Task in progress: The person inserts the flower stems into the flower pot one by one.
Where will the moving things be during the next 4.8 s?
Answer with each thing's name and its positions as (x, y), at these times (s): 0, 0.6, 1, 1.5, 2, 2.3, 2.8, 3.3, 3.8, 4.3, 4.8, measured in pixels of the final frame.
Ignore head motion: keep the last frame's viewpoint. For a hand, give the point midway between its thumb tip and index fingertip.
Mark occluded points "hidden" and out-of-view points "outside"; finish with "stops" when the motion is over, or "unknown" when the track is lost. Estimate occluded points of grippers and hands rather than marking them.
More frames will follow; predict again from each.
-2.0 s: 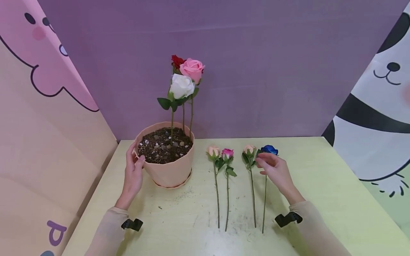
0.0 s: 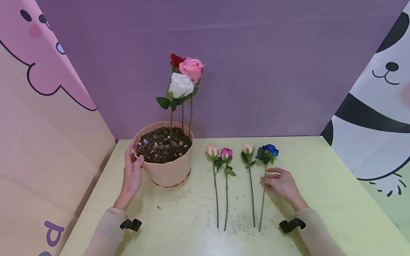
blue rose: (267, 158) (271, 150) (273, 142) (274, 134) (282, 130) (280, 126) (282, 120) (281, 108) (272, 91) (246, 85) (209, 87)
right hand: (269, 173) (271, 164) (271, 158) (269, 152) (269, 146) (265, 142) (262, 136) (257, 124) (246, 111) (226, 108) (207, 112)

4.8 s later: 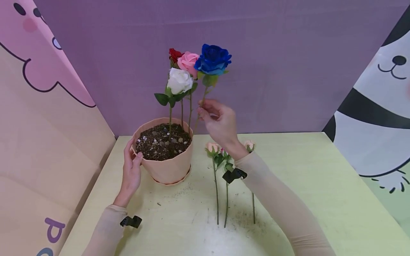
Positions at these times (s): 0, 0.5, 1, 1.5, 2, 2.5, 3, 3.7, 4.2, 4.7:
blue rose: (208, 83) (198, 91) (195, 94) (210, 92) (204, 97) stops
right hand: (206, 108) (199, 124) (198, 127) (201, 129) (200, 134) (200, 136) (203, 137) (221, 140) (235, 144) (246, 149)

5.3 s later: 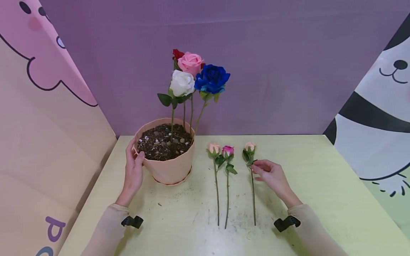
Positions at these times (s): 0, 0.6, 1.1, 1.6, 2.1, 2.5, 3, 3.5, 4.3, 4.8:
peach rose: (251, 167) (250, 167) (250, 167) (250, 165) (254, 161) (257, 159) (260, 154) (266, 142) (271, 123) (262, 113)
right hand: (258, 163) (257, 171) (255, 172) (255, 171) (257, 166) (260, 163) (261, 158) (261, 152) (253, 138) (244, 130)

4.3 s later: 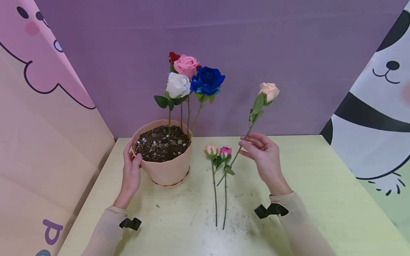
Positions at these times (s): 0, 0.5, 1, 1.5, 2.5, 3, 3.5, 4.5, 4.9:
peach rose: (254, 122) (248, 111) (219, 93) (169, 87) (132, 111) (122, 117) (120, 126) (117, 131) (117, 131)
right hand: (250, 139) (240, 131) (211, 122) (171, 117) (153, 134) (147, 142) (146, 140) (204, 146) (239, 155)

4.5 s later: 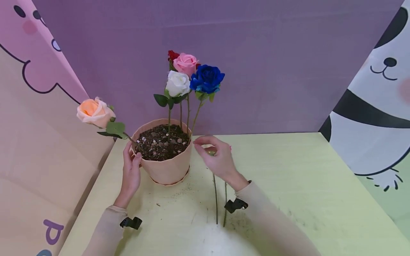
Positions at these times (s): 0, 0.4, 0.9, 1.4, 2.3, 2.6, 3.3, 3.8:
magenta rose: (226, 190) (226, 190) (226, 190) (225, 168) (236, 150) (245, 142) (259, 127) (262, 119)
right hand: (204, 144) (239, 153) (236, 170) (232, 171) (239, 159) (245, 150) (252, 139) (249, 131)

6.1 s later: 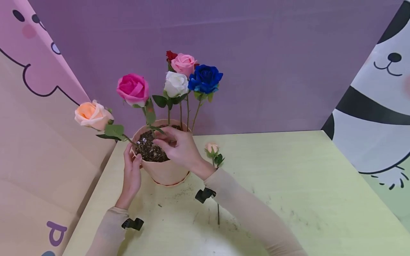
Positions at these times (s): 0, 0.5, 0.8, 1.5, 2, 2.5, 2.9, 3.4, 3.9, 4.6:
magenta rose: (145, 112) (158, 114) (139, 126) (149, 129) (148, 135) stops
right hand: (165, 139) (169, 142) (163, 148) (165, 150) (175, 151) (193, 151) (212, 148) (224, 163) (222, 170) (223, 166)

